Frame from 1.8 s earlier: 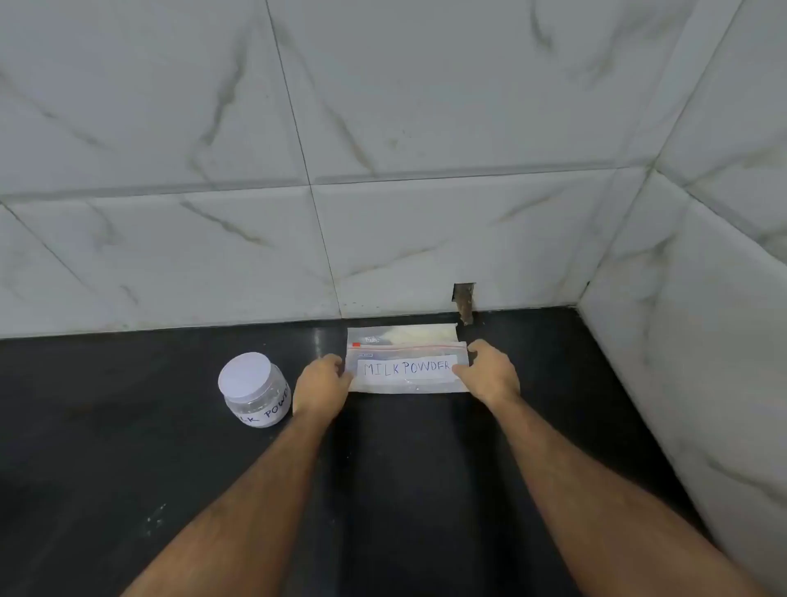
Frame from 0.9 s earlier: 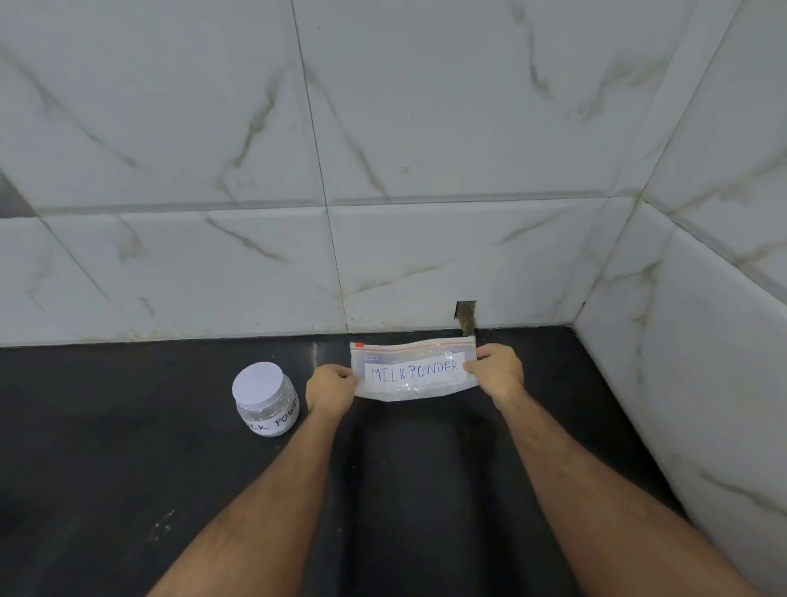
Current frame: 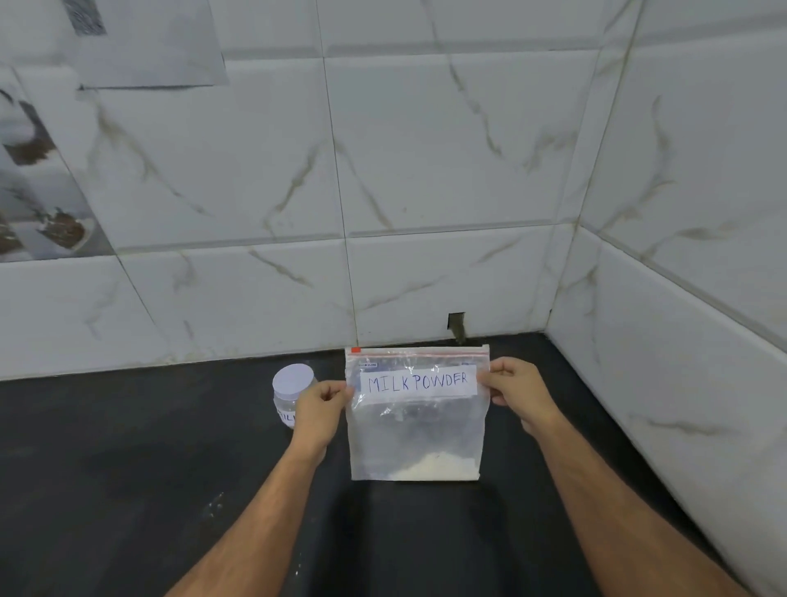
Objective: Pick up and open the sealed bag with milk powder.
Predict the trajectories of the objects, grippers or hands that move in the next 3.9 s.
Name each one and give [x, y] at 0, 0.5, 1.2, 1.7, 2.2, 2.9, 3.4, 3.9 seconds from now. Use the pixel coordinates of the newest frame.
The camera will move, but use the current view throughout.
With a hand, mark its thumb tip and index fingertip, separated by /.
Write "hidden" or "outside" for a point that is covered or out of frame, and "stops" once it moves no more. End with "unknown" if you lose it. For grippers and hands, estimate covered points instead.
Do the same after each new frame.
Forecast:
clear zip bag labeled milk powder: [416, 414] [416, 415] [415, 413] [415, 415] [411, 414] [389, 397] [395, 406] [396, 411]
left hand: [349, 390]/[354, 392] [341, 365]/[345, 366] [341, 366]/[347, 367] [348, 368]/[355, 370] [333, 367]/[336, 370] [307, 353]/[312, 359] [344, 343]/[347, 347] [383, 375]/[362, 388]
right hand: [480, 375]/[479, 376] [481, 379]/[480, 380] [437, 343]/[446, 330] [354, 361]/[358, 362] [375, 361]/[378, 365] [452, 342]/[451, 347] [457, 358]/[458, 361] [459, 359]/[460, 362]

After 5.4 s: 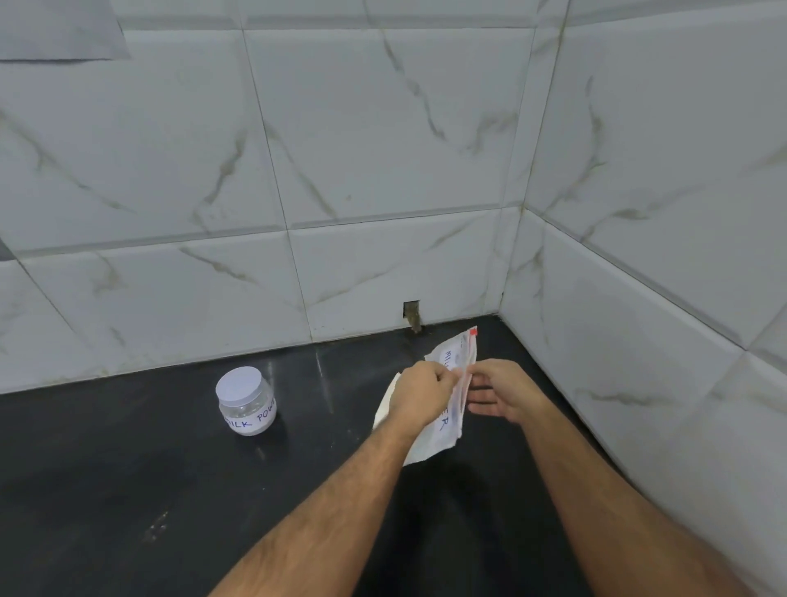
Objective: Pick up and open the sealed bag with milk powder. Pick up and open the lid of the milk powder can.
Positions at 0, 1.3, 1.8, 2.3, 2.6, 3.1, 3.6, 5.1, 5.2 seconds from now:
clear zip bag labeled milk powder: [440, 412] [445, 433] stops
clear labeled jar: [250, 410] [250, 410] [239, 407] [250, 405] [266, 421] [268, 457] [298, 450] [278, 466] [281, 461]
round white jar lid: [239, 385] [239, 385] [242, 385] [253, 381] [262, 388] [271, 404] [293, 407] [260, 410] [240, 435]
left hand: [457, 370]/[454, 389] [270, 400]/[272, 393] [238, 418]/[212, 392] [249, 395]/[234, 374] [258, 397]/[247, 380] [288, 404]/[279, 393] [273, 421]/[265, 394] [273, 415]/[273, 415] [246, 403]/[256, 414]
right hand: [468, 371]/[460, 371] [314, 415]/[320, 397] [257, 425]/[274, 371] [256, 424]/[269, 381] [265, 439]/[277, 390] [262, 475]/[280, 427] [280, 473]/[310, 410] [264, 504]/[286, 434] [265, 501]/[291, 429]

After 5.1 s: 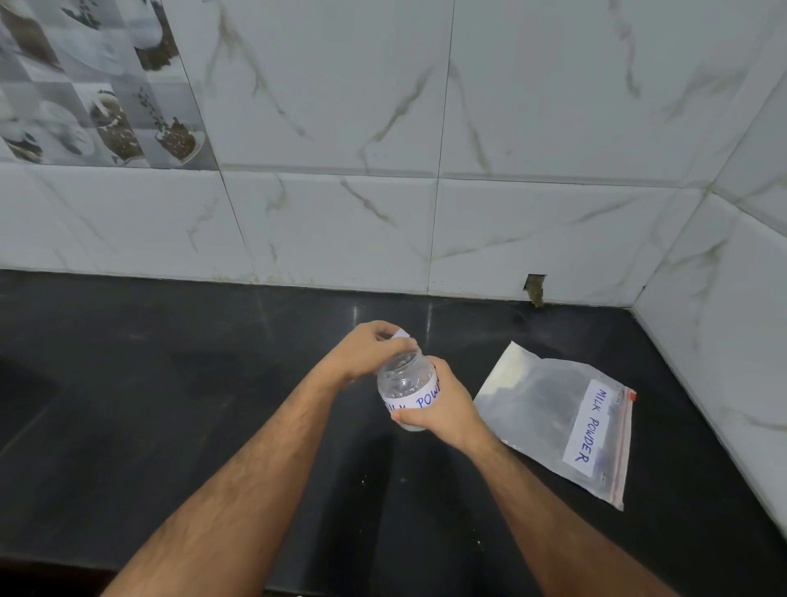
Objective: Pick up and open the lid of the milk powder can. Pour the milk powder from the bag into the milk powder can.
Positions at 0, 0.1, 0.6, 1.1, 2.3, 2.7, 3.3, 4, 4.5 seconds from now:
clear zip bag labeled milk powder: [558, 416] [558, 416] [558, 416] [558, 416] [558, 416] [558, 416] [558, 416] [557, 398] [564, 369]
clear labeled jar: [409, 388] [412, 384] [408, 387] [403, 393] [395, 395] stops
round white jar lid: [400, 336] [377, 353] [346, 389] [336, 396] [330, 398] stops
left hand: [413, 342]/[409, 344] [389, 327]/[392, 339] [338, 384]/[342, 380] [329, 390]/[318, 393] [380, 419]/[386, 418] [480, 436]/[484, 436] [596, 427]/[593, 420] [611, 420]/[609, 418] [579, 336]/[579, 337]
right hand: [391, 416]/[413, 364] [392, 414]/[417, 361] [391, 417]/[420, 370] [382, 425]/[411, 378] [448, 423]/[469, 398] [526, 436]/[532, 431] [643, 442]/[637, 439] [636, 409]/[641, 412] [603, 342]/[597, 343]

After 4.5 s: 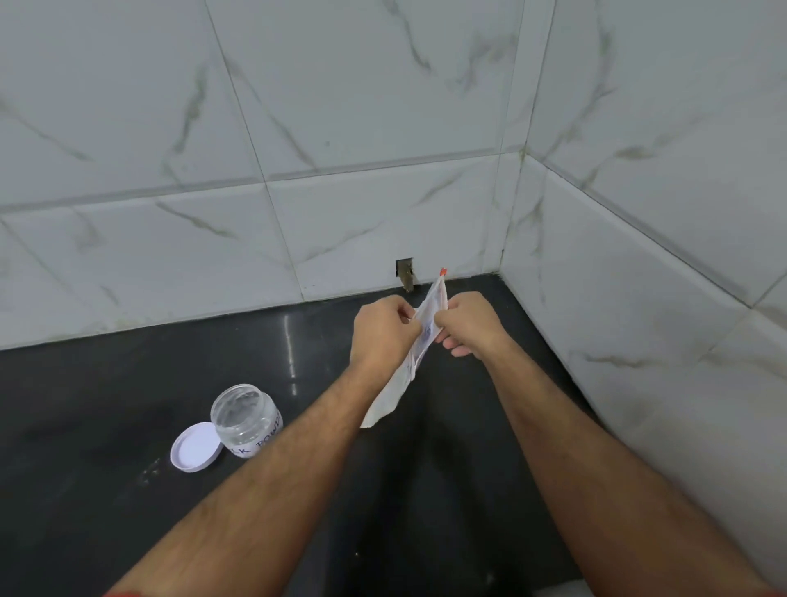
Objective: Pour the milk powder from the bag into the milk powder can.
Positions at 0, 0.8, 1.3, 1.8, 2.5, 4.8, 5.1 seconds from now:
clear zip bag labeled milk powder: [412, 354] [363, 369] [357, 373] [358, 375] [348, 335] [272, 333] [271, 338]
left hand: [412, 321]/[414, 322] [312, 334]/[325, 314] [329, 386]/[323, 308] [332, 355]/[321, 351] [331, 280]/[321, 291] [203, 347]/[201, 334] [188, 347]/[194, 345]
right hand: [439, 320]/[435, 323] [387, 304]/[369, 306] [362, 311]/[351, 313] [386, 305]/[371, 306] [374, 323]/[372, 338] [342, 267]/[313, 287] [338, 272]/[334, 273]

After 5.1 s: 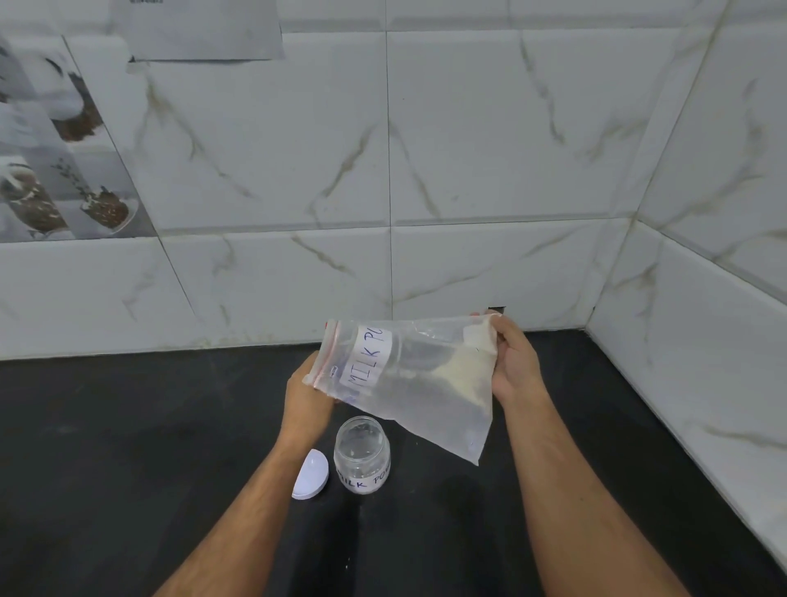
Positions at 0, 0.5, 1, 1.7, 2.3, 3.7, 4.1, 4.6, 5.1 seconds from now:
clear zip bag labeled milk powder: [413, 375] [403, 365] [399, 364] [398, 366] [395, 365] [447, 270] [445, 280] [421, 349] [429, 371]
left hand: [334, 375]/[341, 374] [345, 376]/[359, 363] [341, 370]/[357, 357] [344, 368]/[359, 352] [343, 371]/[353, 352] [418, 249]/[413, 230] [419, 270]/[418, 253] [383, 396]/[336, 349] [363, 415]/[362, 417]
right hand: [483, 319]/[484, 321] [473, 319]/[468, 322] [480, 321]/[471, 322] [482, 325]/[475, 331] [475, 337]/[475, 326] [502, 375]/[437, 363] [539, 340]/[476, 293] [525, 340]/[472, 323] [525, 350]/[477, 338]

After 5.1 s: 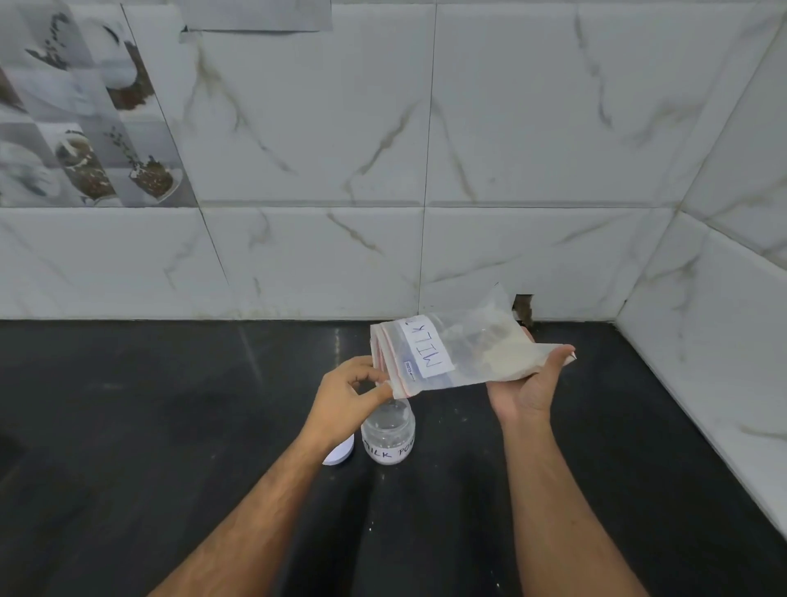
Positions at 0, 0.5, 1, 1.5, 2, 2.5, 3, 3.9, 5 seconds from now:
clear zip bag labeled milk powder: [461, 350] [452, 348] [447, 340] [444, 339] [437, 344] [421, 349] [410, 350] [412, 352] [455, 359]
left hand: [394, 388]/[394, 390] [393, 387]/[371, 365] [387, 366]/[393, 387] [382, 386]/[386, 375] [389, 399]/[388, 392] [389, 418]/[390, 399] [386, 427]/[387, 399] [397, 434]/[388, 386] [389, 379]/[399, 370]
right hand: [561, 334]/[509, 321] [538, 321]/[502, 317] [524, 311]/[503, 309] [513, 308]/[494, 307] [500, 309]/[492, 305] [467, 309]/[466, 298] [441, 307]/[447, 291] [442, 315]/[441, 294] [509, 334]/[499, 317]

